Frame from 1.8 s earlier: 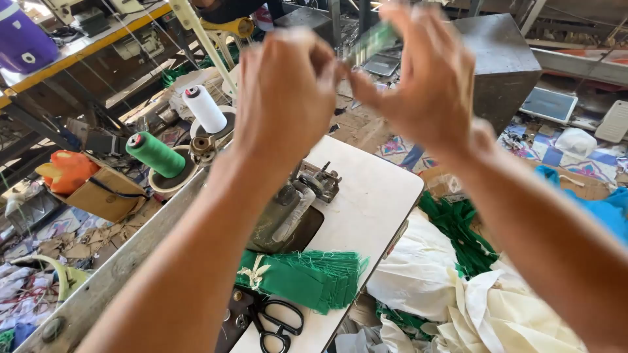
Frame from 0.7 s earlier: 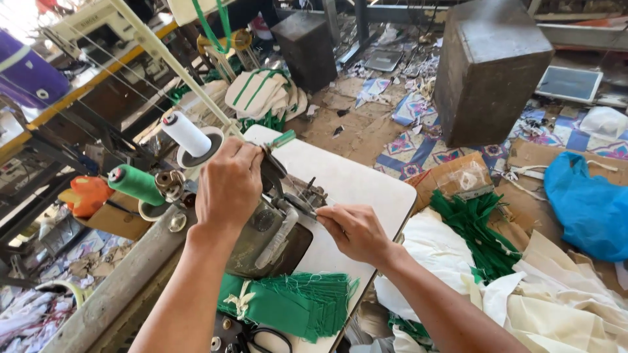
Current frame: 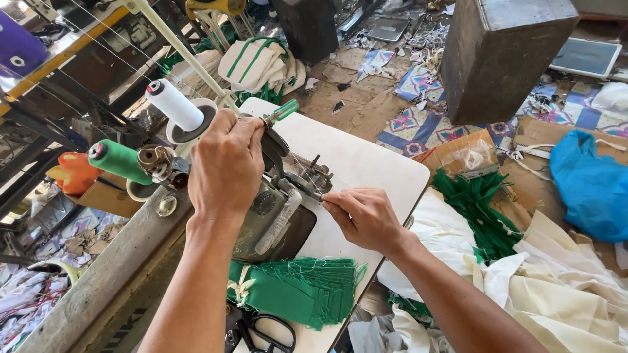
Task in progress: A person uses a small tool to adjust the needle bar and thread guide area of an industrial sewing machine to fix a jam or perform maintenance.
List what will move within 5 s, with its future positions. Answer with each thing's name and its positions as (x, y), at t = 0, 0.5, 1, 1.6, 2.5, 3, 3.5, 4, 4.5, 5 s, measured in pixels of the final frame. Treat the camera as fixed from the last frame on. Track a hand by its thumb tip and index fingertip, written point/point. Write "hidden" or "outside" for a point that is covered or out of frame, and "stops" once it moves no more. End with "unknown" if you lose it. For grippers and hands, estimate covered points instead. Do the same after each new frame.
white thread strand: (314, 186) hidden hidden hidden hidden (302, 167) (300, 169) (303, 171) stops
right hand: (328, 200)/(320, 201) (320, 203)/(315, 205) (314, 184)/(308, 185) (318, 154)/(313, 160) (291, 164)/(288, 166) (310, 189)/(308, 191) (308, 191)/(307, 192) (311, 188)/(309, 191) (314, 191)/(311, 192) (311, 198)/(308, 199)

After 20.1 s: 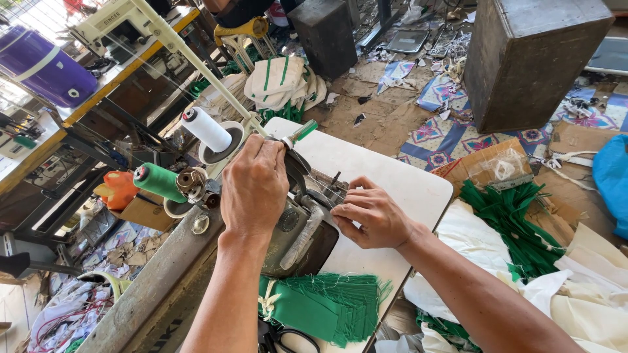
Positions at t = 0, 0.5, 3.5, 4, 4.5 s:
green-handled screwdriver: (303, 131) (302, 131) outside outside (441, 295)
metal bobbin with white thread: (289, 142) (288, 142) hidden outside (171, 352)
white thread strand: (327, 191) (327, 192) (307, 287) (325, 290) (364, 272)
left hand: (280, 147)/(281, 151) (280, 147)/(281, 152) outside outside outside/(180, 345)
right hand: (336, 218)/(331, 218) (337, 217)/(332, 217) outside/(296, 303) outside (448, 294)/(432, 288)

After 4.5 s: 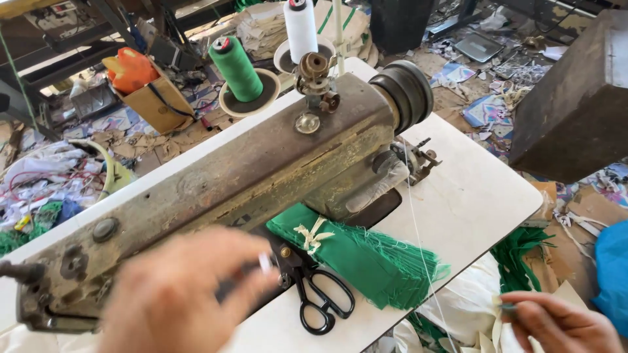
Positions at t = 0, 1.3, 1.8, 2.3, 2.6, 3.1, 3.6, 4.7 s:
green-handled screwdriver: (510, 308) (595, 344) (577, 338) (555, 330) (540, 325) (497, 247) (498, 247) (460, 289)
metal bobbin with white thread: (265, 263) hidden (310, 100) stops
empty metal bobbin: (313, 102) (311, 99) (267, 79) (364, 333) (390, 258) (415, 253) (416, 260) (399, 309)
white thread strand: (422, 255) (428, 254) (428, 245) (420, 242) (414, 239) (402, 234) (396, 238) (354, 253)
left hand: (279, 279)/(275, 259) (319, 77)/(310, 80) (262, 94)/(257, 101) (372, 342)/(367, 319) (372, 264)/(384, 250) (377, 255)/(405, 246) (391, 268)/(408, 251) (402, 329)/(376, 286)
right hand: (523, 310)/(499, 298) outside/(526, 334) (578, 308)/(550, 298) unknown

